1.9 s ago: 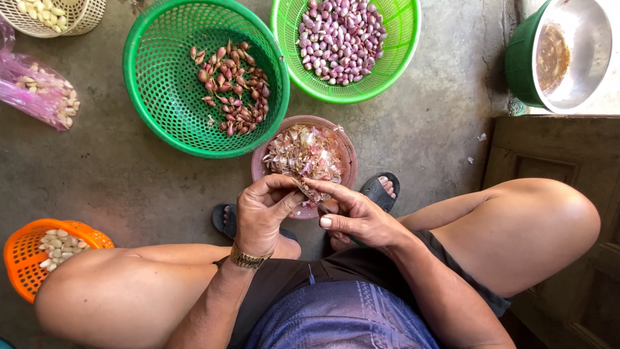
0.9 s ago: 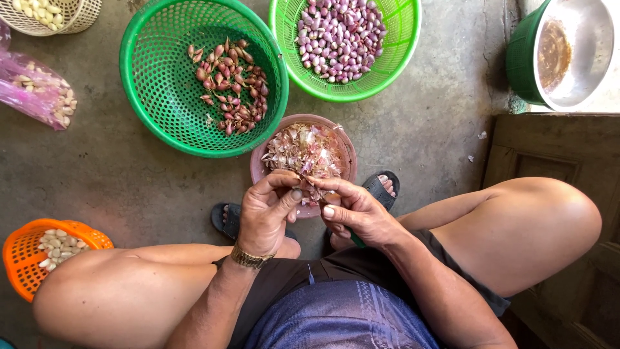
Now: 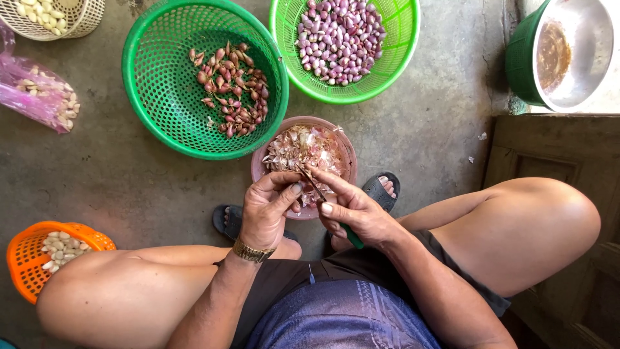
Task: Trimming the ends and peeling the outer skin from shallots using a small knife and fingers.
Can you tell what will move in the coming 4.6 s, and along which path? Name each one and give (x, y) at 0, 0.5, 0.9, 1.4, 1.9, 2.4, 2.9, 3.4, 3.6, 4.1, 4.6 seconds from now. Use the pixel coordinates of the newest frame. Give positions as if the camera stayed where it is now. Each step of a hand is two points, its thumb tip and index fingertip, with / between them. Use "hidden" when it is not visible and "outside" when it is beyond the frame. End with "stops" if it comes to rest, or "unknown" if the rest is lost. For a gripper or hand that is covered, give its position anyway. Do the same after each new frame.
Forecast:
small green-handled knife: (332, 209) (345, 190) (332, 190) (336, 205) (331, 221) (324, 214) (337, 214) (328, 217) (329, 213) (331, 219) (335, 215)
shallot: hidden hidden hidden (226, 108) (298, 189) (297, 191) (299, 179) (302, 189) (303, 195) (300, 188) (301, 186)
left hand: (298, 186)/(297, 179) (248, 83)/(242, 72) (221, 112)/(217, 108) (224, 107)/(229, 103) (305, 194)/(300, 188) (303, 196)/(295, 193) (287, 182)/(294, 174) (303, 192)/(298, 185) (310, 197)/(301, 195) (298, 190)/(295, 183) (299, 191)/(293, 181)
right hand: (323, 209)/(311, 171) (333, 171)/(321, 176) (311, 190)/(311, 145) (317, 190)/(308, 161) (325, 228)/(306, 186) (320, 222)/(304, 186) (327, 213)/(313, 183) (323, 224)/(308, 186) (322, 222)/(307, 187) (322, 230)/(301, 184) (325, 213)/(309, 179)

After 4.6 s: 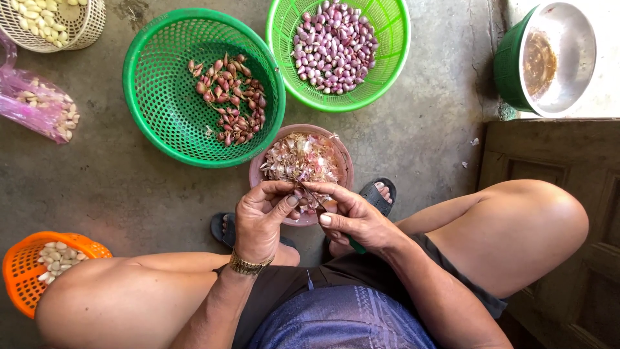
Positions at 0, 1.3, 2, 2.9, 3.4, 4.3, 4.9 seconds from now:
small green-handled knife: (332, 220) (331, 217) (337, 195) (335, 190) (335, 194) (329, 203) (330, 212)
shallot: (298, 192) (298, 191) (289, 165) (301, 164) hidden hidden hidden
shallot: hidden hidden hidden hidden hidden (235, 120) (285, 178)
left hand: (296, 197)/(291, 187) (296, 196)/(291, 187) (286, 164)/(284, 160) (300, 168)/(290, 153) (236, 90)/(237, 85) (230, 117)/(234, 115) (280, 178)/(280, 171)
right hand: (322, 219)/(306, 185) (323, 214)/(303, 185) (330, 181)/(321, 151) (330, 183)/(321, 153) (324, 177)/(310, 163) (315, 192)/(306, 167) (324, 209)/(306, 182)

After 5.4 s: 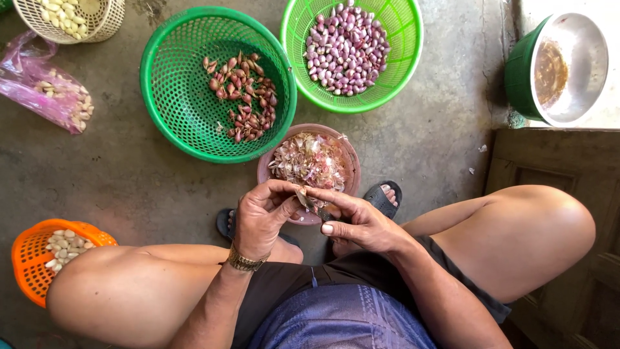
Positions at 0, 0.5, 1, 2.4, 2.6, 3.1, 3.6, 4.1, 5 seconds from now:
small green-handled knife: (329, 220) (332, 217) (334, 220) (337, 213) (336, 214) (340, 213) (346, 191) (341, 204) (339, 221)
shallot: (300, 192) (306, 194) (302, 189) (305, 189) (305, 188) (303, 185) (310, 125) hidden hidden
left hand: (304, 198)/(301, 189) (312, 200)/(305, 196) (300, 193)/(295, 186) (305, 194)/(299, 184) (303, 192)/(300, 184) (299, 189)/(298, 179) (293, 118)/(304, 121) (241, 136)/(242, 135) (300, 189)/(297, 181)
right hand: (327, 229)/(311, 190) (327, 223)/(311, 191) (330, 228)/(314, 188) (331, 212)/(316, 181) (331, 222)/(314, 181) (331, 212)/(318, 180) (342, 174)/(327, 167) (322, 198)/(324, 158) (329, 218)/(313, 179)

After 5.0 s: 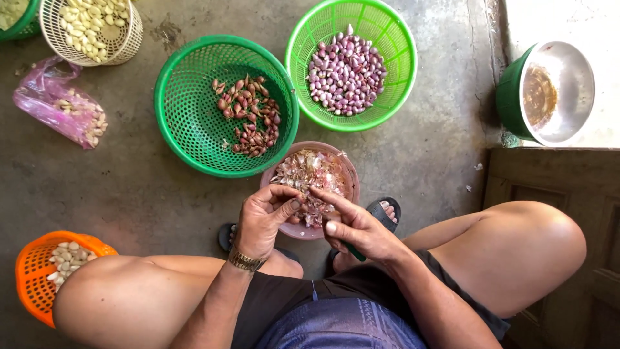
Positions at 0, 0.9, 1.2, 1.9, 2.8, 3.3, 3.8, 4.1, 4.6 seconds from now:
small green-handled knife: (336, 231) (337, 224) (332, 230) (334, 226) (337, 221) (338, 220) (343, 211) (335, 215) (339, 209)
shallot: (300, 197) (309, 196) (298, 198) (313, 202) (306, 196) (300, 192) (299, 183) (307, 190) hidden
left hand: (300, 200)/(297, 193) (308, 202)/(305, 187) (297, 198)/(290, 191) (319, 209)/(313, 204) (301, 199)/(299, 186) (301, 198)/(298, 184) (299, 186)/(297, 177) (307, 193)/(302, 185) (302, 125)/(307, 118)
right hand: (327, 227)/(313, 190) (326, 217)/(313, 188) (325, 233)/(312, 194) (324, 221)/(311, 193) (328, 217)/(316, 189) (325, 216)/(316, 187) (332, 202)/(327, 167) (327, 210)/(318, 180) (329, 193)/(319, 176)

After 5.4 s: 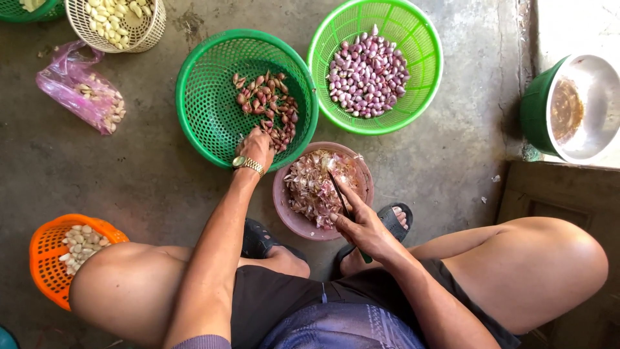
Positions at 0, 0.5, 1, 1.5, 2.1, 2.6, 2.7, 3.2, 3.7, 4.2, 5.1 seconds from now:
small green-handled knife: (349, 216) (349, 216) (349, 232) (351, 226) (346, 231) (354, 225) (356, 223) (348, 231) (354, 222) (353, 235) (354, 225)
shallot: hidden hidden (274, 136) (316, 198) (321, 206) (324, 195) (320, 191) (325, 208) (328, 200) stops
left hand: (269, 146)/(272, 145) (276, 144)/(282, 145) (272, 137)/(271, 129) (315, 200)/(316, 191) (328, 212)/(323, 202) (318, 198)/(324, 184) (314, 195)/(321, 185) (331, 211)/(322, 204) (323, 203)/(324, 197) stops
right hand: (330, 214)/(332, 178) (331, 218)/(333, 179) (334, 217)/(326, 191) (348, 224)/(333, 195) (340, 239)/(327, 201) (351, 223)/(338, 198) (352, 224)/(340, 197) (342, 237)/(330, 206) (349, 220)/(340, 198) (344, 236)/(332, 200) (349, 228)/(337, 195)

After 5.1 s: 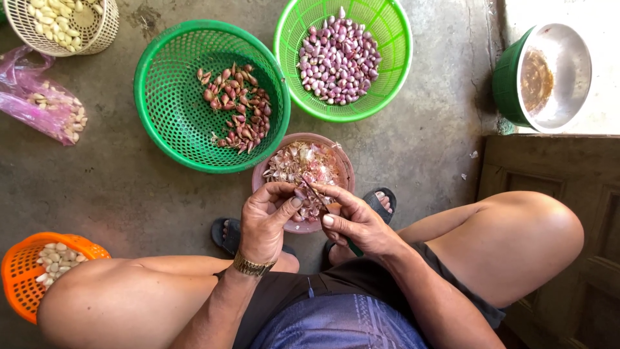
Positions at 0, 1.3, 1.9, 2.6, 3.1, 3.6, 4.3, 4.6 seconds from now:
small green-handled knife: (331, 216) (332, 215) (342, 203) (315, 225) (382, 183) (381, 168) (352, 218) (346, 246)
shallot: hidden hidden hidden hidden (229, 120) (235, 117) (288, 179) (313, 221)
left hand: (300, 199)/(295, 189) (293, 194)/(292, 184) (251, 106)/(244, 95) (236, 136)/(232, 132) (229, 121)/(227, 116) (239, 116)/(239, 114) (291, 181)/(288, 172) (316, 225)/(313, 213)
right hand: (326, 219)/(312, 187) (323, 212)/(314, 180) (330, 185)/(317, 193) (298, 207)/(297, 178) (384, 166)/(381, 151) (376, 157)/(390, 107) (341, 206)/(323, 169) (342, 247)/(317, 212)

